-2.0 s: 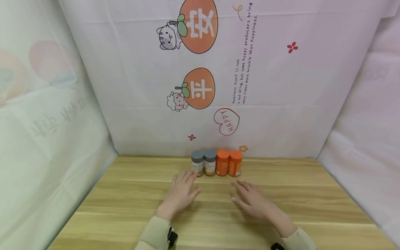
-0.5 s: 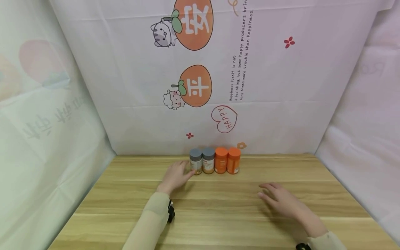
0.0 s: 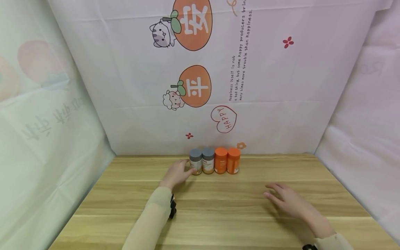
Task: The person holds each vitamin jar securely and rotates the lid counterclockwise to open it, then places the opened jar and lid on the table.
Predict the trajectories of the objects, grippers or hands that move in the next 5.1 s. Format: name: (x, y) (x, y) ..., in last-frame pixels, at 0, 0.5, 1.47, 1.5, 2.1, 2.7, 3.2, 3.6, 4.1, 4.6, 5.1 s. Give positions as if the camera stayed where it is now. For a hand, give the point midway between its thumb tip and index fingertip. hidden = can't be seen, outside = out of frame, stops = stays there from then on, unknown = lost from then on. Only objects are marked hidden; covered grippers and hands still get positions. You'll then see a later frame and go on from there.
gray vitamin jar with white label: (196, 165) (196, 164) (196, 165) (196, 165) (195, 165) (191, 166) (191, 168) (192, 170) (195, 173) (199, 178) (202, 183)
gray lid with orange interior: (195, 153) (195, 153) (196, 153) (196, 153) (195, 154) (193, 157) (195, 159) (198, 162) (202, 165) (207, 171) (211, 176)
left hand: (196, 164) (198, 163) (201, 164) (201, 164) (200, 164) (197, 168) (196, 171) (197, 173) (199, 177) (203, 183) (206, 188)
right hand: (270, 189) (277, 189) (280, 190) (280, 190) (278, 189) (274, 189) (268, 188) (261, 187) (255, 186) (249, 184) (243, 184)

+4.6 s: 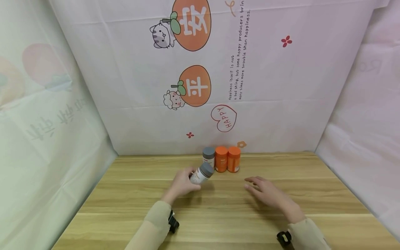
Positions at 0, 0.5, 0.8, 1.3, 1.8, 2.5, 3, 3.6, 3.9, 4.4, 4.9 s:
gray vitamin jar with white label: (199, 176) (203, 181) (203, 185) (205, 187) (207, 189) (212, 192) (212, 193) (212, 194) (212, 195) stops
gray lid with orange interior: (207, 169) (211, 174) (213, 178) (215, 181) (217, 184) (222, 186) (222, 186) (222, 186) (223, 187) stops
left hand: (203, 181) (207, 186) (208, 190) (209, 193) (213, 194) (217, 196) (217, 198) (218, 201) stops
right hand: (248, 182) (243, 182) (237, 182) (231, 180) (224, 179) (219, 181) (220, 183) (221, 184) (222, 185) stops

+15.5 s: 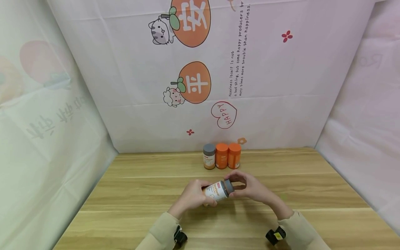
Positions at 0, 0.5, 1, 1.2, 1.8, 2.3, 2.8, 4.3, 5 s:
gray vitamin jar with white label: (216, 192) (217, 193) (216, 192) (216, 192) (215, 192) (216, 192) (216, 192) (208, 182) (203, 180)
gray lid with orange interior: (229, 186) (230, 188) (229, 187) (229, 187) (228, 187) (229, 186) (230, 185) (237, 180) (241, 180)
left hand: (220, 197) (221, 197) (221, 196) (221, 196) (220, 196) (221, 196) (221, 196) (214, 185) (209, 183)
right hand: (232, 186) (231, 178) (229, 181) (229, 182) (229, 182) (230, 184) (231, 185) (239, 179) (243, 179)

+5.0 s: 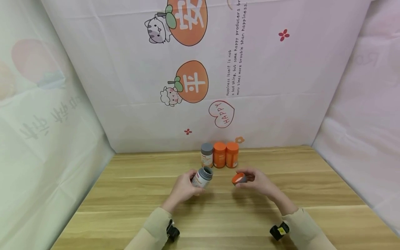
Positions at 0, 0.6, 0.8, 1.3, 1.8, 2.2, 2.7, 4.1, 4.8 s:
gray vitamin jar with white label: (201, 180) (193, 177) (190, 177) (186, 175) (183, 172) (180, 170) (176, 168) (173, 164) (172, 163)
gray lid with orange interior: (239, 179) (241, 179) (242, 178) (246, 177) (251, 175) (253, 172) (256, 170) (262, 164) (263, 162)
left hand: (207, 183) (200, 180) (197, 179) (193, 177) (190, 174) (186, 172) (183, 169) (178, 165) (177, 162)
right hand: (241, 178) (243, 178) (244, 177) (247, 175) (251, 175) (254, 173) (257, 170) (264, 164) (265, 161)

